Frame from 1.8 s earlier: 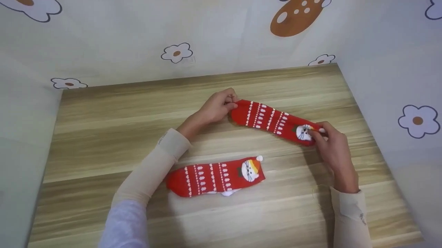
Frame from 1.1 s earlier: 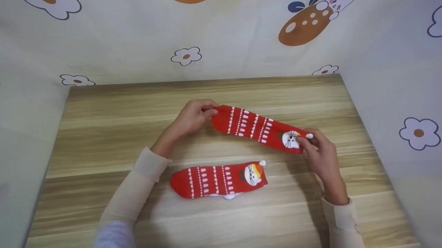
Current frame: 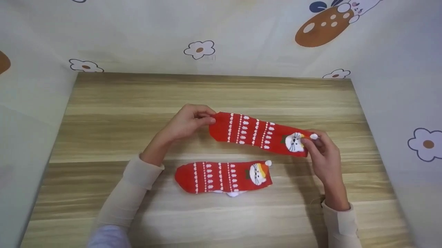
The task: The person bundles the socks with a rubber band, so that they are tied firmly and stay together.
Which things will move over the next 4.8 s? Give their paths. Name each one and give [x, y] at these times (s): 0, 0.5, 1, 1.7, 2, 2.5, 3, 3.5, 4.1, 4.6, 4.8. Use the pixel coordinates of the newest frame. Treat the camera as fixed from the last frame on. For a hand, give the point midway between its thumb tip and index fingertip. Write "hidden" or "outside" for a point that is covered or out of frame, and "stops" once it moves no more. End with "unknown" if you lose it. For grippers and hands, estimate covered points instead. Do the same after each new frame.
red patterned sock with cat face: [259, 134] [256, 138] [251, 142] [243, 151] [239, 156] [235, 161] [233, 163] [231, 166] [228, 173] [225, 177] [224, 178]
left hand: [215, 121] [211, 128] [205, 133] [196, 146] [192, 153] [189, 158] [186, 161] [184, 164] [180, 172] [177, 176] [177, 177]
right hand: [300, 138] [299, 140] [293, 141] [284, 147] [280, 151] [276, 158] [273, 160] [272, 162] [267, 169] [262, 173] [260, 175]

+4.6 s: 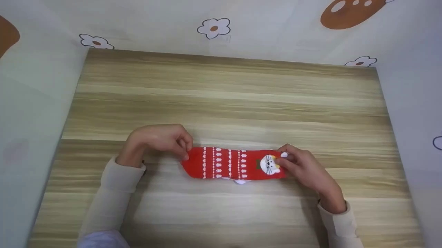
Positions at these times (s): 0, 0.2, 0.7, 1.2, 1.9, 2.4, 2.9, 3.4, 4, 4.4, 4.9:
left hand: [185, 160] [185, 161] [190, 155] [205, 152] [227, 160] [239, 161] [242, 163] [243, 164] stops
right hand: [271, 163] [270, 164] [270, 164] [282, 151] [298, 150] [307, 156] [319, 162] [325, 167] [328, 172] [330, 178] [332, 189]

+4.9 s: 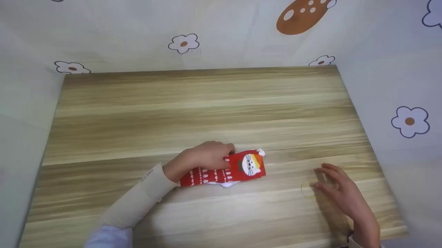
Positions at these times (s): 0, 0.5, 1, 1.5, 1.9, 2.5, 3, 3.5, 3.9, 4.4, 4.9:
yellow rubber band: [311, 189] [311, 189] [307, 184] [314, 170] [318, 164] [327, 165] [329, 164] [320, 159] [309, 156] [301, 159] [296, 159]
left hand: [230, 165] [233, 164] [235, 164] [234, 166] [234, 165] [234, 166] [238, 164] [246, 162] [246, 161] [251, 161] [250, 159]
right hand: [312, 179] [314, 182] [311, 180] [312, 165] [323, 158] [327, 160] [321, 158] [312, 157] [302, 157] [295, 160] [290, 162]

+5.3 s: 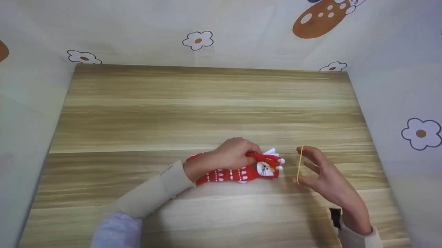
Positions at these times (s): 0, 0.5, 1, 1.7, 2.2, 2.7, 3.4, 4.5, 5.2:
red patterned sock with cat face: [233, 172] [233, 172] [233, 173] [234, 174] [234, 175] [234, 172] [238, 178] [245, 169] [238, 172]
yellow rubber band: [300, 165] [291, 163] [284, 161] [272, 160] [268, 162] [269, 161] [270, 161] [272, 159] [265, 162]
left hand: [258, 162] [258, 162] [257, 162] [259, 163] [260, 161] [258, 156] [266, 161] [268, 149] [261, 152]
right hand: [293, 167] [286, 165] [277, 163] [267, 162] [262, 164] [262, 163] [265, 162] [264, 159] [266, 158]

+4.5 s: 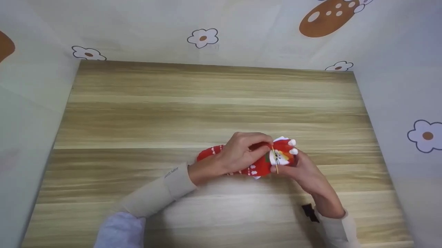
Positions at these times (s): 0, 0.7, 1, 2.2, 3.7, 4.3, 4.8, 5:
red patterned sock with cat face: [249, 169] [241, 171] [238, 170] [237, 169] [223, 155] [216, 152] stops
yellow rubber band: [276, 158] [268, 162] [265, 162] [256, 166] [259, 157] [255, 151] [258, 150] [259, 151]
left hand: [272, 149] [264, 152] [252, 158] [247, 171] [254, 169] [255, 156] stops
right hand: [268, 159] [270, 157] [268, 155] [266, 160] [290, 153] [282, 158] [262, 164] [259, 162]

